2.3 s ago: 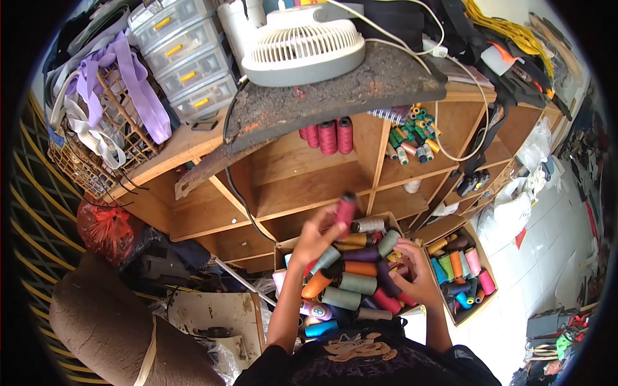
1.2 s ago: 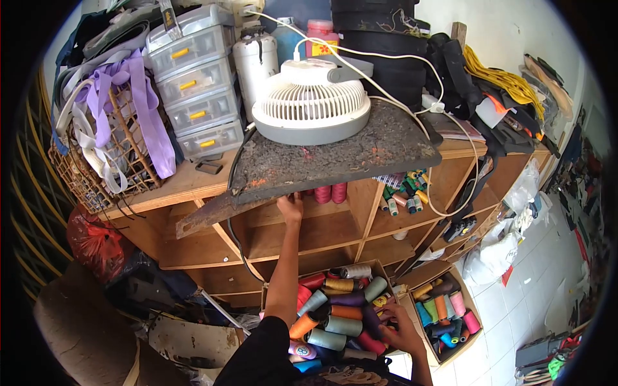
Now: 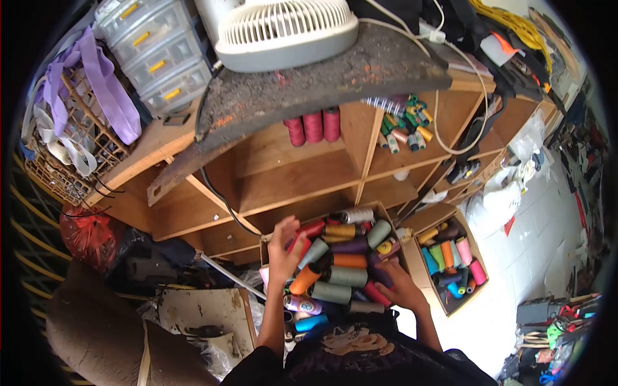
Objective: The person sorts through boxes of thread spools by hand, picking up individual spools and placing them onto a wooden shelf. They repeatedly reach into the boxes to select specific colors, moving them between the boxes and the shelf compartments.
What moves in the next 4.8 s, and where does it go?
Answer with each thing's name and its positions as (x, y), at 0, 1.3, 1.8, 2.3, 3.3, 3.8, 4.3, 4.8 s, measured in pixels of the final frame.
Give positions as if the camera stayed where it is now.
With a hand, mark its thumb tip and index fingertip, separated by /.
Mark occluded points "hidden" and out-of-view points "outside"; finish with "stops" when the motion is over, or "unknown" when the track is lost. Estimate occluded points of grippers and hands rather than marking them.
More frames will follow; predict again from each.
bright red thread spool: (302, 248) (302, 248) (302, 248) (302, 248) (302, 248) (285, 257) (295, 250) (306, 260)
pale blue thread spool: hidden (280, 264) (280, 264) (280, 264) (280, 264) (280, 264) (288, 279) (293, 280)
orange thread spool: (304, 280) (312, 283) (300, 296) stops
light pink thread spool: (266, 276) (266, 276) (266, 276) (266, 276) (278, 294) stops
left hand: (304, 234)/(292, 217) (309, 299)/(301, 282) (296, 305)/(288, 291) (281, 314)/(273, 303) (279, 299)/(271, 285) (279, 263)/(269, 250) (294, 285)/(285, 268) (279, 276)/(271, 266)
right hand: (378, 287)/(379, 267) (402, 294)/(405, 276) (396, 295)/(400, 278) (394, 295)/(403, 279) (383, 286)/(386, 267) (288, 267)/(281, 255) (297, 279)/(291, 263) (305, 286)/(296, 266)

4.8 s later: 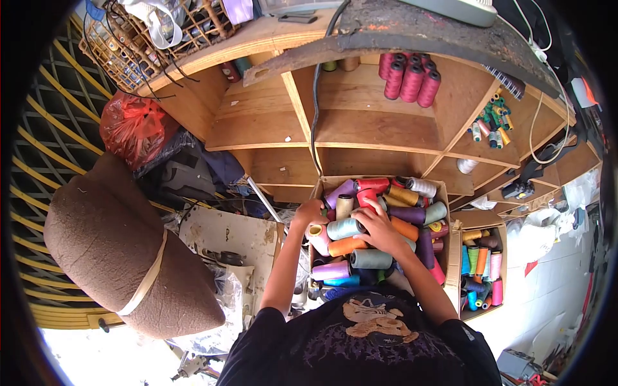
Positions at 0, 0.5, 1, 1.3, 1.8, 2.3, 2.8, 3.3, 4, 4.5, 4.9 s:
maroon thread spool: hidden hidden hidden (320, 203) (350, 204) (383, 194) (402, 141) (404, 88) stops
left hand: (326, 222)/(320, 210) (332, 229)/(317, 205) (330, 211)/(322, 207) (309, 204)/(306, 198) (321, 203)/(330, 199) (373, 206)/(375, 199) (403, 154)/(397, 141) (401, 103)/(392, 89) (406, 114)/(388, 85) (404, 111)/(388, 85) (406, 130)/(384, 96)
right hand: (355, 238)/(354, 215) (360, 243)/(358, 220) (370, 236)/(366, 216) (359, 237)/(353, 223) (364, 223)/(371, 191) (382, 210)/(395, 191) (402, 206)/(424, 180) (421, 250)/(440, 232) (420, 259)/(433, 242) (420, 260)/(433, 243) (421, 265)/(433, 250)

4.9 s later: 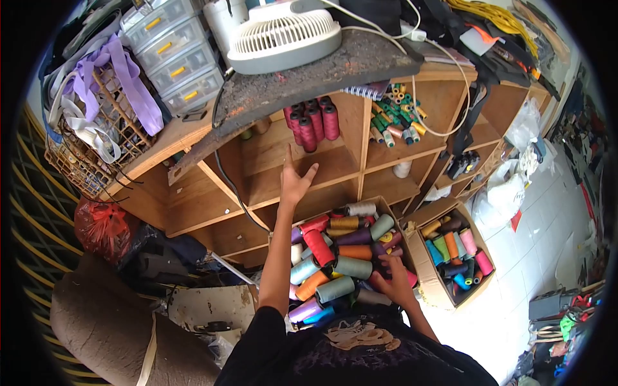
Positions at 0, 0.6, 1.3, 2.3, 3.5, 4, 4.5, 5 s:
bright red thread spool: (319, 247) (319, 247) (280, 249) (282, 257) stops
left hand: (315, 169)/(289, 147) (329, 270)/(303, 229) (295, 264)/(267, 239) (279, 266)/(270, 242) (294, 283)/(286, 259) (310, 281)/(302, 259) (305, 279)/(299, 259) (305, 280)/(298, 260)
right hand: (375, 275)/(381, 258) (364, 275)/(367, 257) (369, 278)/(371, 260) (366, 278)/(368, 259) (391, 291)/(395, 267) (394, 281)/(397, 265) (401, 287)/(404, 267) (402, 281)/(413, 259)

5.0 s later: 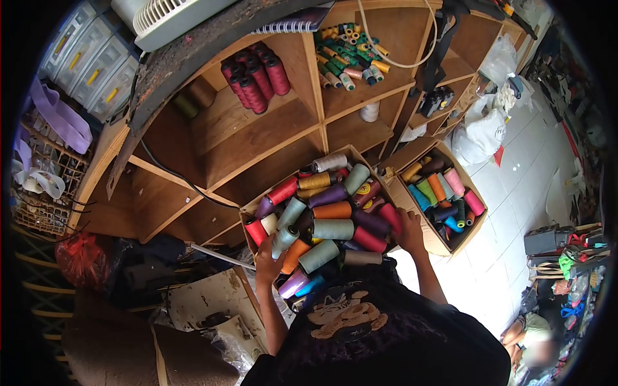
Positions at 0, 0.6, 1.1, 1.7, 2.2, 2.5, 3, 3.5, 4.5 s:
left hand: (285, 253)/(273, 233) (283, 253)/(272, 236) (276, 272)/(256, 255) (276, 268)/(255, 251) (278, 264)/(256, 247) (279, 266)/(257, 250) (285, 271)/(264, 257) (291, 278)/(265, 267) (277, 275)/(253, 264)
right hand: (390, 235)/(398, 210) (391, 211)/(389, 194) (376, 218)/(378, 189) (425, 228)/(439, 214) (438, 250)/(446, 235) (431, 249)/(447, 230) (427, 243)/(448, 222) (370, 228)/(381, 195) (369, 238)/(369, 212)

